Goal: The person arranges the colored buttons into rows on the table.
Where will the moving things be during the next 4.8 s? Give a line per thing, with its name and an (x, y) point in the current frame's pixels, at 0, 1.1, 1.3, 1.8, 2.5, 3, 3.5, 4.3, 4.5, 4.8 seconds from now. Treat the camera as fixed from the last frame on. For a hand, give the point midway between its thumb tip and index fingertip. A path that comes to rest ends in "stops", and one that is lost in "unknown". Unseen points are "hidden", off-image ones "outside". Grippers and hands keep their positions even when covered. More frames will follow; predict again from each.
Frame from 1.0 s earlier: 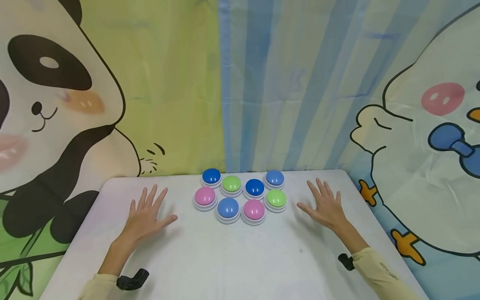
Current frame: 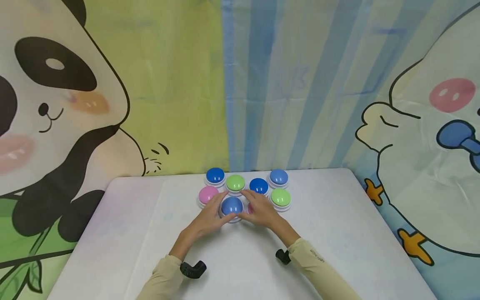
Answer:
light blue button: (232, 208) (232, 209) (232, 209) (231, 211) (224, 212) (211, 216) (201, 228) (205, 239) stops
left hand: (230, 204) (230, 211) (230, 211) (229, 212) (222, 214) (208, 218) (199, 232) (205, 242) stops
right hand: (236, 204) (231, 212) (231, 212) (231, 213) (224, 215) (210, 219) (201, 232) (204, 242) stops

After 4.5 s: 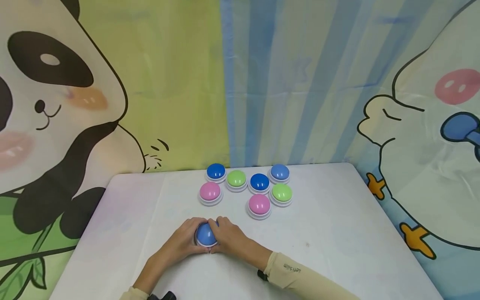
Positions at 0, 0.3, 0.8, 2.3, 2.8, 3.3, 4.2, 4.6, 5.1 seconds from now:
dark blue button: (216, 172) (216, 172) (216, 172) (215, 172) (214, 172) (213, 166) (225, 192) (232, 215) (218, 222)
left hand: (207, 237) (207, 235) (206, 233) (206, 171) (211, 172) (208, 167) (218, 195) (226, 220) (211, 227)
right hand: (206, 238) (205, 237) (206, 237) (217, 174) (215, 174) (212, 169) (225, 197) (233, 221) (220, 226)

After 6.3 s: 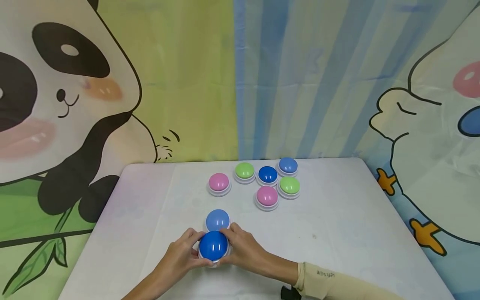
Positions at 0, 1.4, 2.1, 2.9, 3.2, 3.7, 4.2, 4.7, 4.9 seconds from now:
dark blue button: (213, 247) (213, 266) stops
left hand: (209, 251) (209, 271) (209, 271) (210, 268) (208, 233) (214, 184) (215, 186) (217, 185) (220, 184)
right hand: (214, 249) (216, 270) (215, 272) (216, 269) (216, 243) (215, 186) (214, 185) (217, 184) (220, 184)

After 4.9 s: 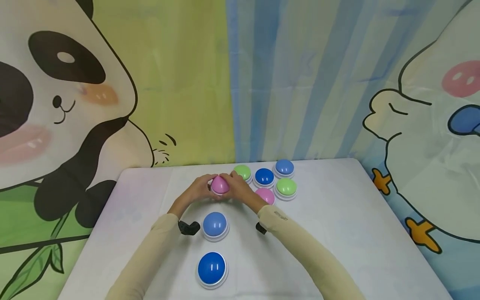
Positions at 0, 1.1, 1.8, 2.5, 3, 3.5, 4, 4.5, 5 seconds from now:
pink button: (220, 186) (229, 189) (234, 195) (238, 201) (241, 207) (244, 211) (248, 217) (253, 222) (258, 225)
left hand: (217, 187) (226, 193) (231, 199) (235, 205) (237, 210) (241, 215) (246, 221) (250, 227) (257, 229)
right hand: (216, 186) (225, 191) (230, 198) (234, 204) (237, 210) (240, 214) (244, 220) (248, 226) (253, 228)

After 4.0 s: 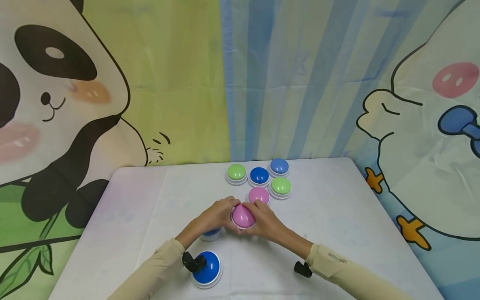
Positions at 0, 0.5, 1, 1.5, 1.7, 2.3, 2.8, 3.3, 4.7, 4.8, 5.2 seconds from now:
pink button: (243, 216) (248, 221) (253, 225) stops
left hand: (241, 220) (245, 226) (252, 228) (254, 230) (253, 231) (254, 231) (256, 204) (258, 198) (255, 198) stops
right hand: (239, 220) (243, 225) (248, 227) (251, 229) (250, 230) (251, 230) (259, 204) (256, 199) (253, 199) stops

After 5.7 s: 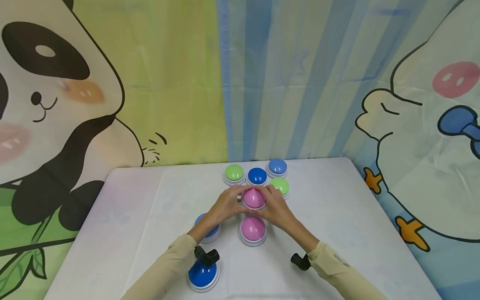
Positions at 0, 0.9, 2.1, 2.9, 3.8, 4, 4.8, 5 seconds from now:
pink button: (253, 198) (256, 205) (257, 224) (258, 238) (259, 258) (258, 264) (257, 270) (257, 270)
left hand: (252, 199) (254, 206) (255, 225) (257, 240) (258, 260) (257, 265) (258, 272) (257, 271)
right hand: (250, 200) (254, 208) (255, 227) (256, 242) (254, 262) (253, 267) (252, 273) (252, 272)

